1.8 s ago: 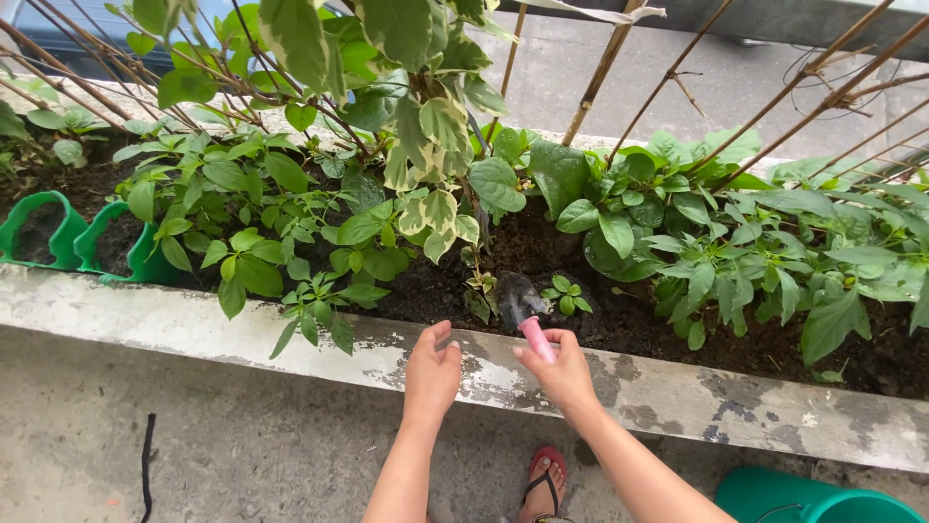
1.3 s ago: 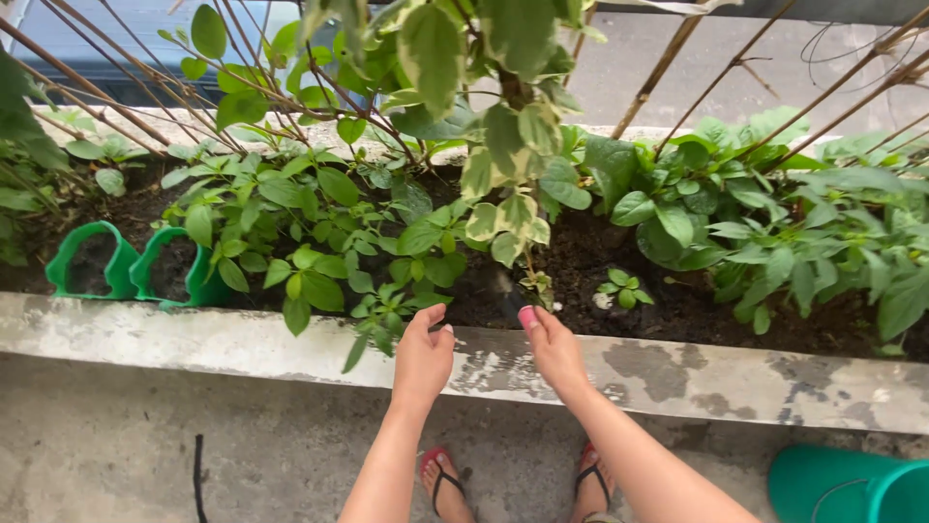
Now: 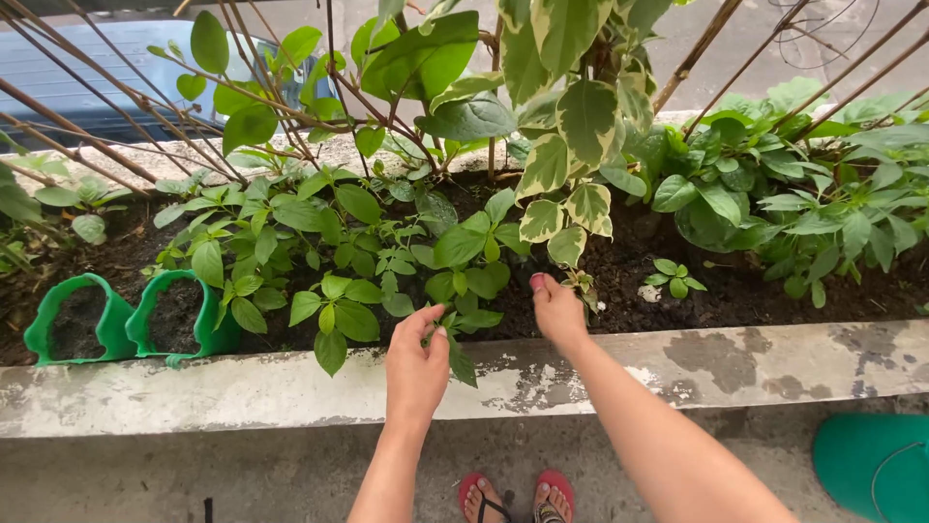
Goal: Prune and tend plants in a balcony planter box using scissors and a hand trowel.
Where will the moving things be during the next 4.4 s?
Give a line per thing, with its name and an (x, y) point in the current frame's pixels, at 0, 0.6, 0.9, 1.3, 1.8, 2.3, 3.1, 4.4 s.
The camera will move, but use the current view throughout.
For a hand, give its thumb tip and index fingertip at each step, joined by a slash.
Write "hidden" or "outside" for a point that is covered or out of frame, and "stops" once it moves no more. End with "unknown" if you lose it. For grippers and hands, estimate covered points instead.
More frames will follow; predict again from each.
hand trowel with pink handle: (534, 279) (541, 301) (545, 322) (521, 333) (469, 354) (519, 328) (471, 357) (494, 321)
left hand: (439, 328)/(438, 307) (442, 353)/(435, 329) (433, 351)/(423, 323) (432, 339)/(416, 308) (416, 339)/(409, 308) (416, 343)/(415, 309) (404, 349)/(410, 315) (414, 341)/(418, 311)
right hand: (534, 282)/(540, 278) (560, 309)/(558, 293) (541, 324)/(542, 323) (522, 340)/(521, 333) (473, 364)/(476, 360) (520, 326)/(527, 324) (477, 384)/(480, 354) (491, 325)/(493, 320)

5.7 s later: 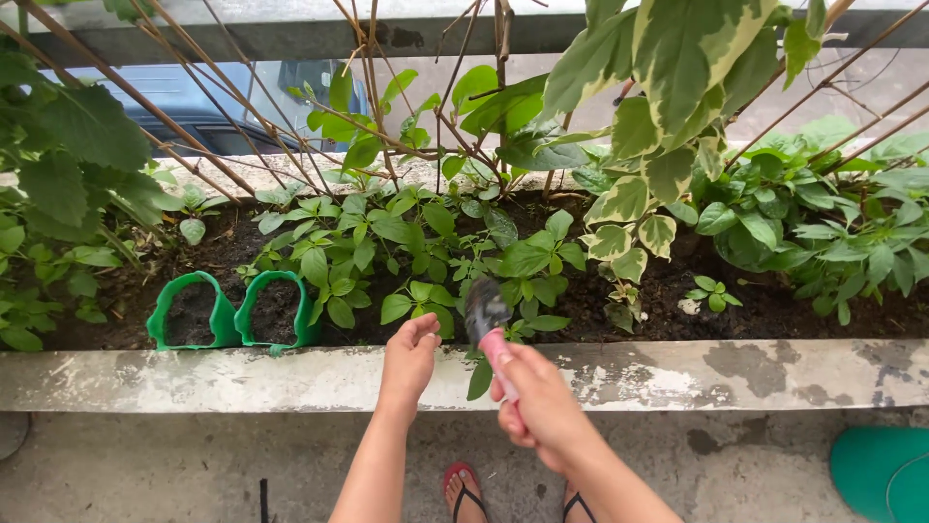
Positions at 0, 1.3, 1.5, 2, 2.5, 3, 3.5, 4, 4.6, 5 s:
hand trowel with pink handle: (489, 328) (476, 347) (480, 344) (515, 281) (523, 274) (518, 285) (514, 280) (503, 283) (514, 260) (506, 276)
left hand: (430, 335)/(433, 316) (438, 347)/(445, 331) (441, 343)/(447, 328) (444, 319)/(450, 303) (469, 307)/(474, 286) (464, 303)/(469, 282) (459, 307)/(463, 288) stops
right hand: (506, 355)/(492, 350) (474, 344)/(476, 354) (476, 342)/(475, 348) (523, 281)/(515, 283) (521, 272)/(523, 283) (524, 282)/(515, 288) (513, 279)/(521, 289) (508, 304)/(504, 290) (513, 268)/(517, 262) (513, 298)/(505, 279)

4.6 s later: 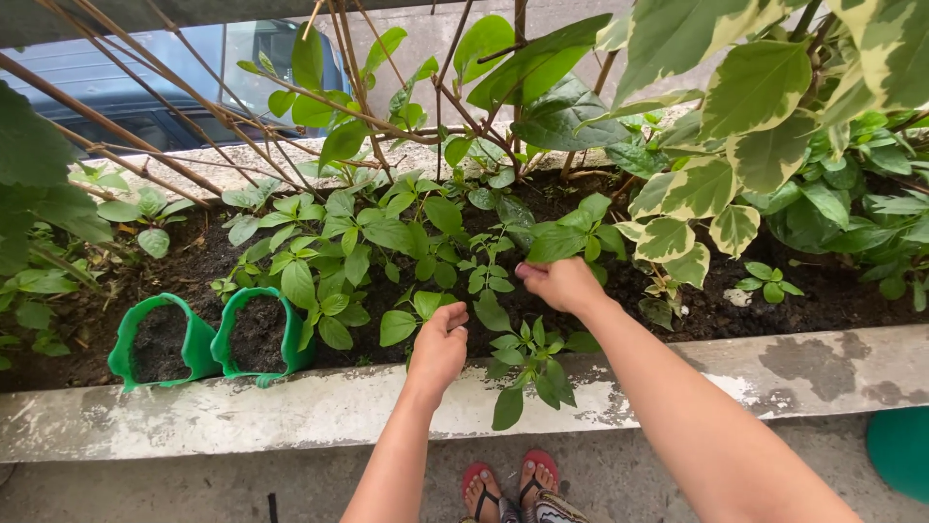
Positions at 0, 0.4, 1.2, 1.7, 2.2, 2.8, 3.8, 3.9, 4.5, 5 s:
hand trowel with pink handle: (523, 267) (514, 286) (521, 307) (489, 297) (398, 302) (274, 332) (276, 281) (272, 282) (296, 259) (362, 239)
green plastic pot of soil: (260, 334) (260, 334) (260, 334) (260, 334) (260, 334) (260, 334) (260, 334) (260, 334) (264, 321) (302, 312)
left hand: (460, 328)/(461, 304) (461, 328)/(464, 304) (451, 351)/(452, 325) (435, 361)/(432, 334) (378, 374)/(374, 350) (278, 390)/(278, 380) (183, 372)/(196, 370) (188, 368)/(203, 372) (189, 355)/(179, 363) (205, 360)/(190, 369)
right hand: (523, 277)/(526, 268) (524, 313)/(514, 289) (530, 317)/(522, 301) (504, 331)/(507, 309) (402, 357)/(418, 339) (287, 382)/(304, 361) (289, 333)/(298, 315) (284, 332)/(294, 313) (303, 321)/(317, 303) (356, 313)/(377, 293)

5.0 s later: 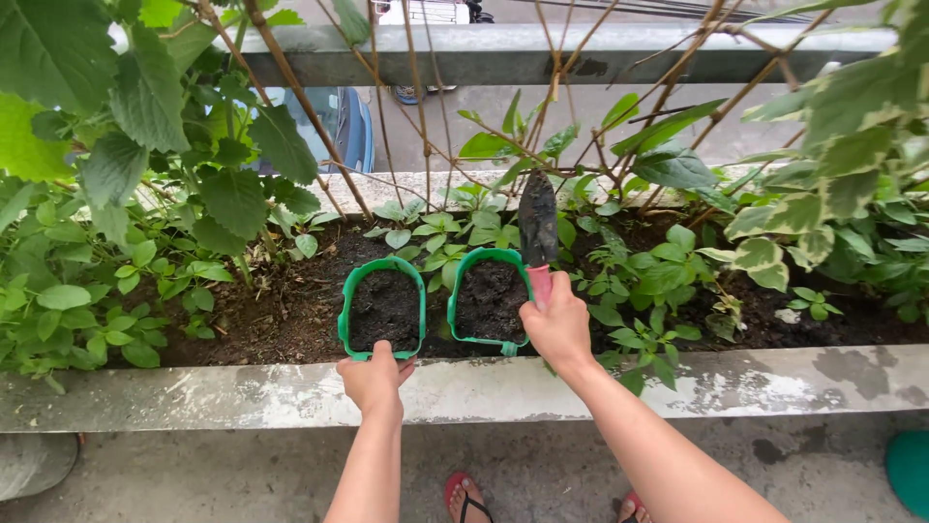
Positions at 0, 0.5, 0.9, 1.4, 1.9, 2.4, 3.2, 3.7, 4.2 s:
hand trowel with pink handle: (539, 243) (731, 256) (878, 315) (904, 336) (894, 330) (870, 323) (866, 325) (769, 346) (614, 348)
green plastic pot of soil: (383, 308) (550, 299) (750, 333) (818, 374) (806, 377) (808, 376) (797, 377) (806, 370) (806, 370)
green plastic pot of soil: (489, 299) (657, 314) (797, 360) (835, 378) (837, 374) (837, 373) (876, 367) stops
left hand: (384, 342)/(361, 352) (525, 330)/(516, 331) (692, 359)/(657, 361) (761, 403)/(718, 404) (755, 407)/(720, 413) (756, 407)/(723, 419) (744, 403)/(683, 406) (648, 383)/(605, 377) (519, 379)/(490, 372)
right hand: (530, 303)/(545, 288) (703, 320)/(725, 310) (843, 371)/(866, 365) (878, 388)/(900, 382) (874, 379)/(889, 371) (868, 373)/(879, 362) (862, 369)/(879, 358) (785, 392)/(797, 379) (643, 392)/(641, 359)

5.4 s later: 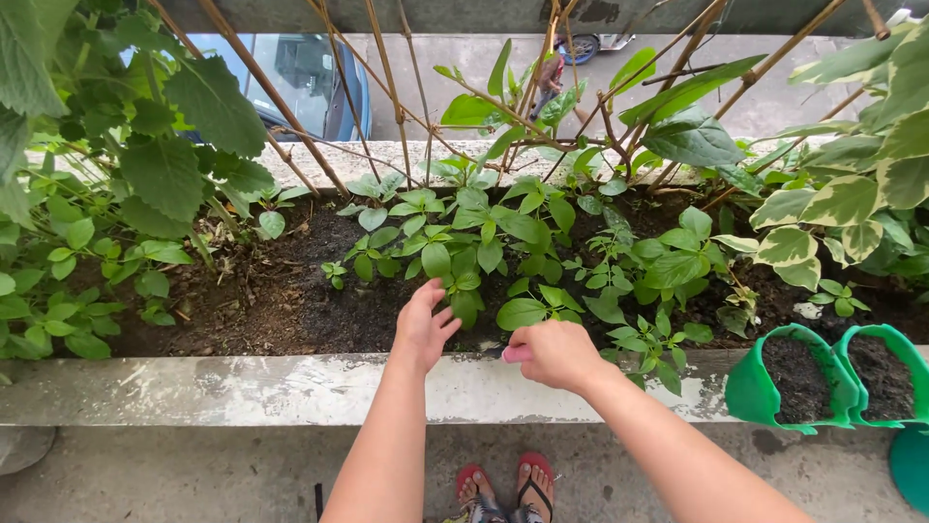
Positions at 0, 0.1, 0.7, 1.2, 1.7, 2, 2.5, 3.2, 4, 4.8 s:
hand trowel with pink handle: (508, 352) (506, 349) (480, 346) (499, 322) (522, 335) (512, 331) (489, 341) (483, 323) (521, 318) (531, 332)
left hand: (438, 289)/(438, 278) (437, 281)/(440, 274) (395, 294)/(403, 290) (383, 345)/(390, 338) (383, 344)/(389, 329) (369, 338)/(376, 322) (365, 319)/(374, 307) (385, 317)/(393, 304) (409, 323)/(416, 311) (421, 323)/(426, 311)
right hand: (519, 361)/(514, 351) (517, 356)/(514, 349) (491, 357)/(490, 344) (502, 326)/(512, 332) (523, 343)/(517, 335) (512, 339)/(511, 328) (489, 351)/(493, 332) (489, 341)/(486, 318) (517, 315)/(519, 324) (526, 334)/(533, 322)

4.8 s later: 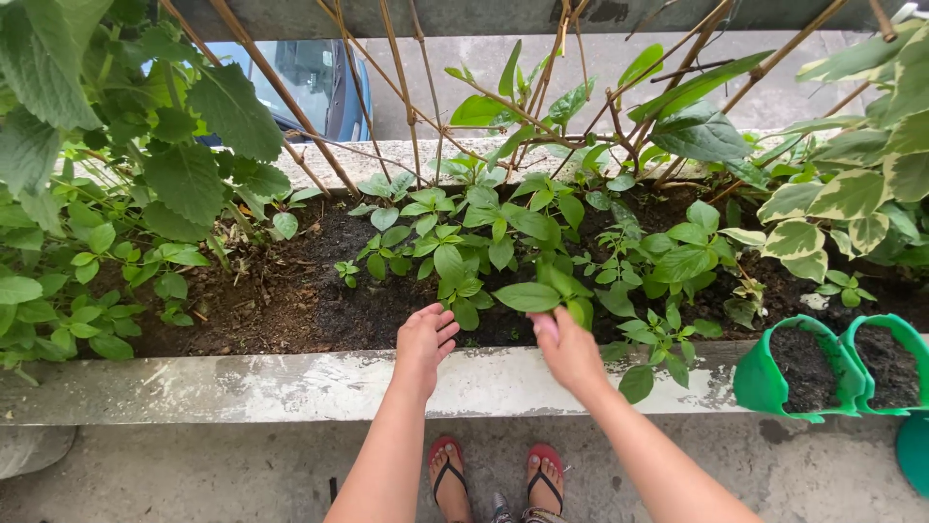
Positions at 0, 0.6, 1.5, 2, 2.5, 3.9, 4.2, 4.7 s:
hand trowel with pink handle: (544, 325) (522, 352) (504, 304) (416, 254) (381, 221) (348, 224) (348, 242) (366, 226)
left hand: (435, 317)/(440, 306) (435, 338)/(437, 324) (399, 344)/(402, 328) (335, 322)/(342, 309) (284, 299)/(294, 288) (294, 294)/(304, 285) stops
right hand: (540, 327)/(545, 315) (528, 373)/(533, 344) (520, 340)/(530, 313) (432, 270)/(434, 271) (386, 229)/(392, 220) (365, 233)/(355, 222) (367, 255)/(356, 243) (376, 236)/(378, 228)

